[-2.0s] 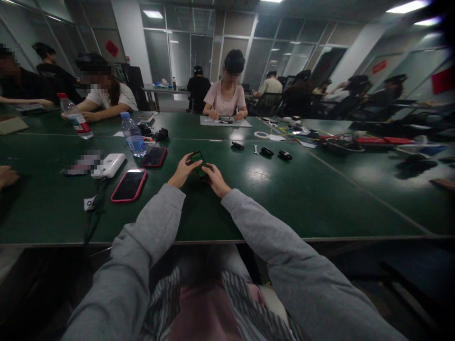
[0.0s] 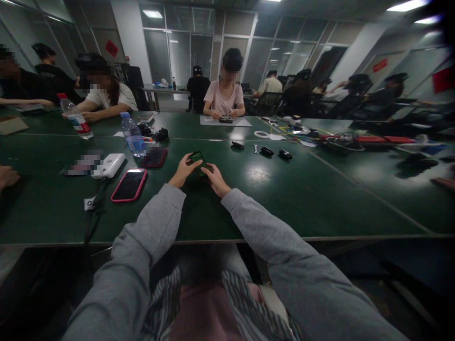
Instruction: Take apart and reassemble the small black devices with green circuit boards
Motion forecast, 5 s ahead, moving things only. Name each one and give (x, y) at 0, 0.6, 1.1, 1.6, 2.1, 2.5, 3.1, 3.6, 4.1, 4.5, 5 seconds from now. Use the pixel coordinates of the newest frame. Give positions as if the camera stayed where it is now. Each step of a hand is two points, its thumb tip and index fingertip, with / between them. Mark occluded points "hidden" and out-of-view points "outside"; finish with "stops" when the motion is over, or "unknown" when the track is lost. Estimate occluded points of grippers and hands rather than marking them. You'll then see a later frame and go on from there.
black device casing: (198, 164) (201, 164) (219, 159) (199, 167) (194, 166) (195, 165) (203, 159) (204, 161) (203, 166) (201, 172) (199, 174)
green circuit board with display: (198, 164) (200, 162) (214, 159) hidden hidden hidden (191, 163) (189, 164) (180, 160) stops
left hand: (202, 161)/(196, 154) (203, 164)/(197, 154) (203, 159)/(200, 156) (191, 155)/(199, 160) (181, 156)/(197, 159) (182, 155)/(202, 156) (181, 154)/(198, 155) (178, 154)/(193, 155) (172, 151)/(184, 149) (169, 149)/(182, 147) (169, 146)/(181, 146)
right hand: (201, 167)/(205, 164) (203, 167)/(205, 164) (216, 162)/(224, 160) (195, 177)/(199, 161) (193, 178)/(195, 161) (192, 175)/(196, 159) (202, 166)/(207, 152) (209, 159)/(206, 159) (206, 164)/(205, 164) (206, 168)/(205, 167) (211, 160)/(211, 155)

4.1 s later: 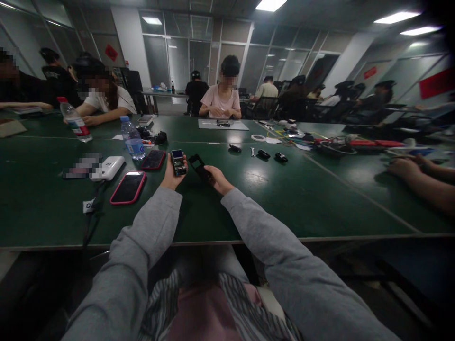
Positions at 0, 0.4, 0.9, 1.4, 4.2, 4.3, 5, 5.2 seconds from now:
green circuit board with display: (178, 163) (176, 162) (178, 161) (198, 158) hidden hidden hidden hidden
black device casing: hidden hidden hidden hidden hidden (309, 156) (190, 171) (191, 171)
left hand: (171, 154)/(183, 152) (168, 152)/(181, 150) (168, 149)/(180, 149) (177, 140)/(187, 137) (181, 158)/(183, 157) (183, 158)/(186, 158) (190, 160)/(189, 160) (190, 158)/(190, 159)
right hand: (204, 166)/(203, 167) (204, 170)/(203, 169) (208, 163)/(208, 158) (190, 164)/(200, 148) unknown

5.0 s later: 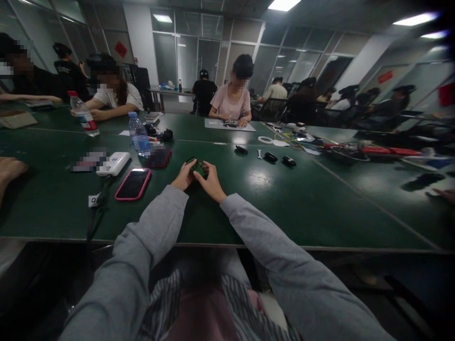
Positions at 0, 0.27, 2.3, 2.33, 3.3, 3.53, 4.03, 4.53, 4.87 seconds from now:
black device casing: (197, 170) (197, 171) (211, 161) (211, 162) (201, 173) (202, 176) stops
green circuit board with display: (198, 169) (199, 171) (195, 170) (195, 170) (181, 163) (180, 163) (187, 161) (203, 158) (217, 154)
left hand: (197, 159)/(196, 159) (197, 157)/(198, 158) (183, 155)/(200, 161) (182, 155)/(200, 161) (168, 153)/(184, 150) (167, 153)/(184, 150) (174, 147)/(192, 149) (181, 140)/(196, 142) (187, 140)/(201, 142)
right hand: (194, 171)/(202, 161) (207, 164)/(207, 165) (208, 162)/(211, 157) (211, 160)/(212, 158) (205, 171)/(205, 170) (206, 170)/(206, 171) (195, 170)/(191, 161) (196, 165)/(206, 148) (211, 155)/(218, 150)

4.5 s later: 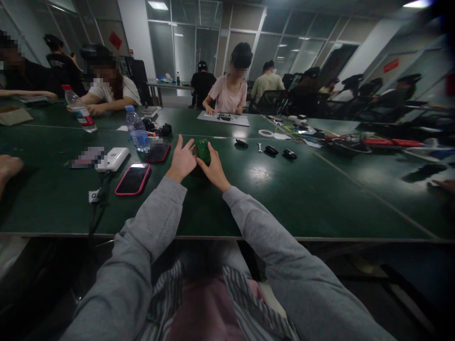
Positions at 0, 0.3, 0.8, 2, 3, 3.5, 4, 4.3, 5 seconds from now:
green circuit board with display: (203, 152) (217, 148) (202, 161) hidden hidden hidden hidden hidden hidden
black device casing: hidden hidden hidden hidden (339, 158) (196, 160) (199, 161) (202, 166) (205, 164)
green circuit board with display: hidden hidden hidden hidden hidden (197, 161) (196, 167) (200, 169) (205, 166)
left hand: (180, 134)/(196, 135) (187, 133)/(201, 136) (176, 152)/(179, 152) (179, 154)/(182, 152) (184, 154)/(186, 153) unknown
right hand: (196, 158)/(206, 142) (211, 149)/(218, 143) (200, 169)/(200, 153) unknown

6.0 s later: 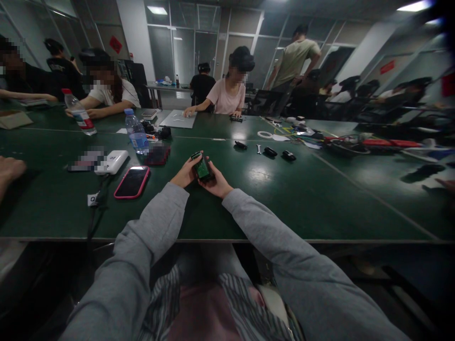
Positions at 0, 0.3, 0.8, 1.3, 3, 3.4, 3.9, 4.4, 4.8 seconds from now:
black device casing: (202, 168) (202, 168) (201, 168) (200, 166) (210, 169) (209, 171) (206, 175) stops
green circuit board with display: (203, 170) (203, 170) (202, 169) hidden (192, 161) (186, 161) stops
left hand: (202, 157)/(204, 151) (201, 157)/(203, 151) (201, 155)/(204, 154) (191, 153)/(205, 159) (181, 148)/(197, 151) (175, 148)/(190, 148) stops
right hand: (209, 162)/(202, 166) (209, 162)/(201, 166) (208, 163)/(204, 164) (198, 171)/(202, 161) (207, 164)/(211, 160) (206, 165)/(210, 161) (207, 172)/(202, 166) (210, 170)/(205, 166) (206, 170)/(203, 164)

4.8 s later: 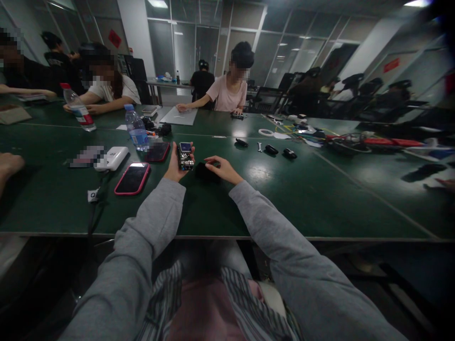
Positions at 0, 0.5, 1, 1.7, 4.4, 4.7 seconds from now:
green circuit board with display: (186, 156) (186, 157) (192, 148) (225, 143) hidden hidden
left hand: (176, 142)/(192, 142) (174, 145)/(188, 145) (177, 139)/(192, 138) (182, 141)/(189, 138) (189, 150)/(192, 149) (194, 151)/(197, 151)
right hand: (207, 166)/(204, 161) (211, 161)/(207, 156) (189, 158)/(195, 140) (217, 144)/(224, 136) unknown

